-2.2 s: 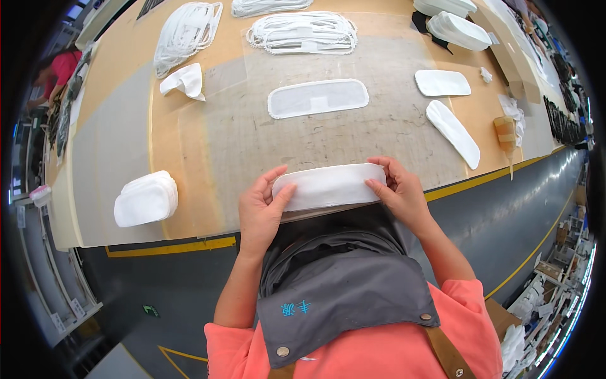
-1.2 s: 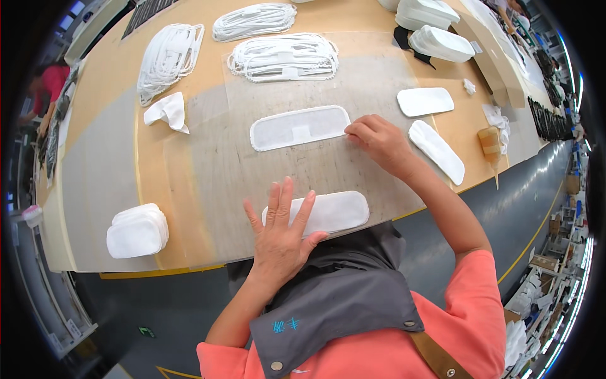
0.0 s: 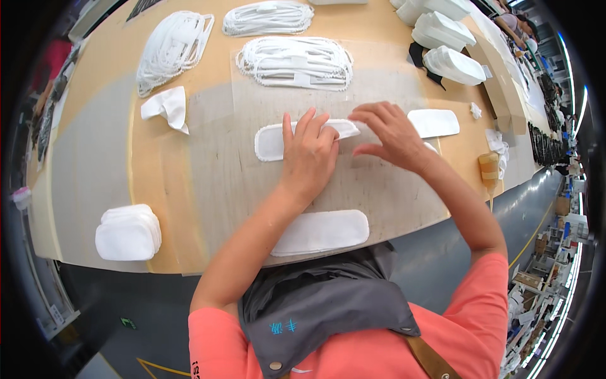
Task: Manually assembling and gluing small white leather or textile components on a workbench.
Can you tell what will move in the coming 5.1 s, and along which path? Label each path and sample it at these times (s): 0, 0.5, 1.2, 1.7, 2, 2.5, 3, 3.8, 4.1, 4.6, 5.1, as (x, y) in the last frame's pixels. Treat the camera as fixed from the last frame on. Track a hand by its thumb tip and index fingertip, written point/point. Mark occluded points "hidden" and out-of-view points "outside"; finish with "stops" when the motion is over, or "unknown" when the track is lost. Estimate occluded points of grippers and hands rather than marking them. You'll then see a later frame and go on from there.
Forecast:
white oval fabric pads (thin stack): (319, 232) (319, 232) (319, 232) (319, 232) (319, 232) (319, 232) (315, 231) (314, 232) (314, 233) (312, 261) (160, 244)
white oval fabric pad with rim: (305, 135) (302, 139) (267, 144) (214, 105) (295, 182) (308, 207) (317, 232) (315, 234) (315, 234) (311, 265) (154, 251)
left hand: (334, 143)/(333, 136) (268, 178)/(258, 159) (247, 169)/(236, 157) (235, 167)/(238, 153) (258, 174)/(272, 167) (272, 205)/(287, 189) (277, 236)/(268, 213) (268, 238)/(257, 218) (263, 237)/(252, 218) (282, 250)/(266, 216) (130, 248)/(117, 230)
right hand: (356, 147)/(352, 122) (343, 132)/(345, 129) (313, 111)/(301, 109) (290, 50)/(265, 46) (363, 169)/(357, 167) (360, 174)/(339, 156) (353, 224)/(358, 199) (351, 225)/(361, 207) (349, 226)/(361, 211) (363, 265)/(365, 263) (210, 241)/(191, 205)

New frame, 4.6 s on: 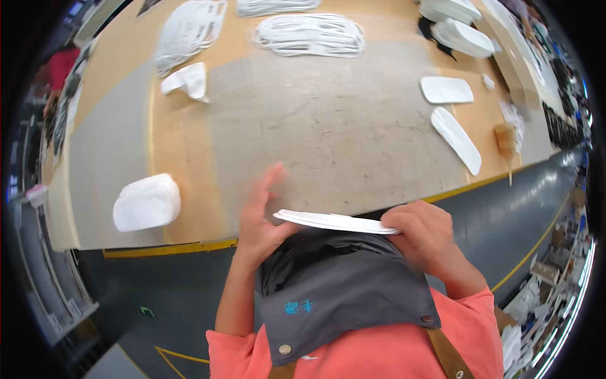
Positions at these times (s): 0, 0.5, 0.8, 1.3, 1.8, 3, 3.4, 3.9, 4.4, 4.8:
white oval fabric pads (thin stack): (336, 222) (180, 202) (147, 210) hidden hidden hidden hidden hidden hidden hidden
white oval fabric pad with rim: (336, 223) (178, 203) (144, 208) (145, 203) stops
white oval frame with tab: hidden hidden hidden hidden hidden hidden (328, 34) (334, 131) (332, 158) (338, 192)
left hand: (306, 212)/(291, 176) (148, 210)/(137, 193) (122, 206)/(112, 200) (128, 212)/(116, 202) (296, 159)/(292, 141) (312, 166)/(309, 148) (312, 176)/(309, 158) (272, 141)/(300, 137) (288, 151)/(310, 143) (291, 193)/(299, 187)
right hand: (389, 226)/(391, 220) (233, 194)/(215, 158) (162, 203)/(158, 178) (255, 123)/(253, 105) (331, 41)/(331, 34) (332, 61)/(333, 61) (339, 35)/(340, 34) (358, 152)/(340, 142) (350, 146)/(352, 130) (382, 178)/(384, 177)

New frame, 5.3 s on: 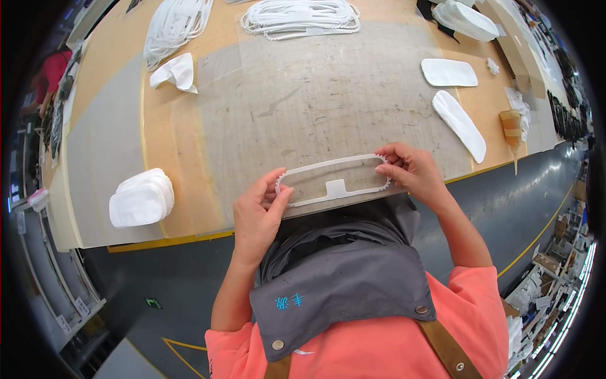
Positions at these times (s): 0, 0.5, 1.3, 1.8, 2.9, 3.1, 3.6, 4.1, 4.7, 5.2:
white oval frame with tab: hidden hidden hidden hidden outside outside (297, 66) (318, 118) (326, 135) (326, 134)
left hand: (289, 191)/(283, 171) (291, 199)/(276, 168) (331, 215)/(305, 160) (320, 173)/(289, 124) unknown
right hand: (379, 169)/(378, 157) (376, 170)/(377, 149) (346, 200)/(344, 138) (318, 18)/(319, 12) outside outside (351, 69)/(347, 47) (373, 99)/(368, 106) (374, 126)/(372, 117) (368, 128)/(378, 90)

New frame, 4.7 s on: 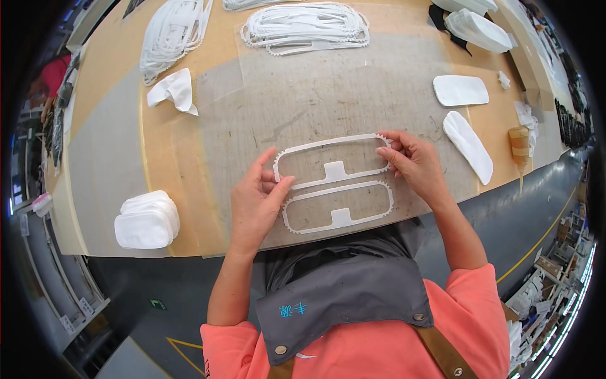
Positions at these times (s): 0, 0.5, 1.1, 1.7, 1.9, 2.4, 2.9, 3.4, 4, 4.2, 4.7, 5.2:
white oval frame with tab: hidden hidden hidden hidden hidden (300, 28) outside (327, 83) (319, 113) stops
left hand: (291, 179)/(276, 153) (297, 182)/(265, 139) (323, 189)/(285, 133) (328, 156)/(295, 106) (328, 122)/(295, 75) (318, 64)/(286, 34) (315, 62)/(285, 31) (286, 70)/(304, 63) (251, 98)/(275, 91) (269, 113)/(279, 112) (282, 126)/(262, 103) (271, 131)/(247, 98)
right hand: (381, 151)/(380, 138) (376, 155)/(388, 113) (355, 67)/(355, 41) (311, 15)/(311, 13) (303, 16)/(304, 15) (292, 25)/(300, 22) outside (331, 113)/(338, 92) (370, 112)/(368, 109) (369, 109)/(369, 106) (369, 102)/(368, 93) (369, 96)/(370, 72)

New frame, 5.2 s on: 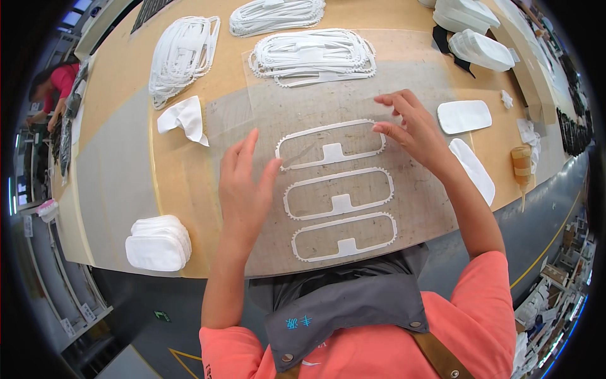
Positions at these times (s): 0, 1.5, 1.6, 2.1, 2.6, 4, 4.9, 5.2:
left hand: (280, 164)/(256, 132) (296, 204)/(279, 164) unknown
right hand: (374, 129)/(376, 103) (316, 180)/(309, 161) (309, 171)/(305, 162) (308, 172)/(307, 167) (344, 175)/(336, 154) unknown

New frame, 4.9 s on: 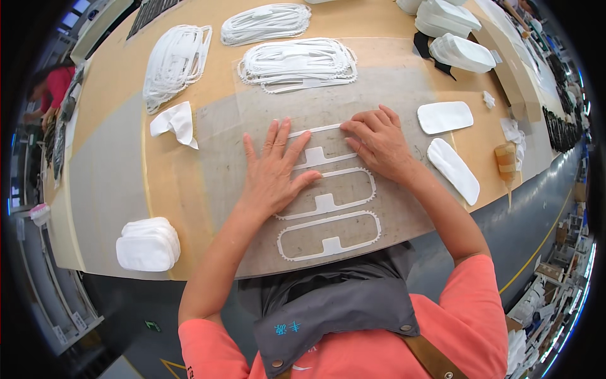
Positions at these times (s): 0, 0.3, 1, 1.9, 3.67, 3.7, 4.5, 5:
amber glue squeeze bottle: (506, 161) (506, 161) (506, 161) (506, 161) (510, 151) (513, 150) (432, 154) (391, 161)
right hand: (352, 140)/(348, 129) (363, 127)/(360, 118) (354, 123)/(358, 123) (353, 122)/(358, 120) (505, 149)/(509, 144) (509, 148)/(512, 144) (450, 164)/(434, 142) (396, 190)/(418, 133)

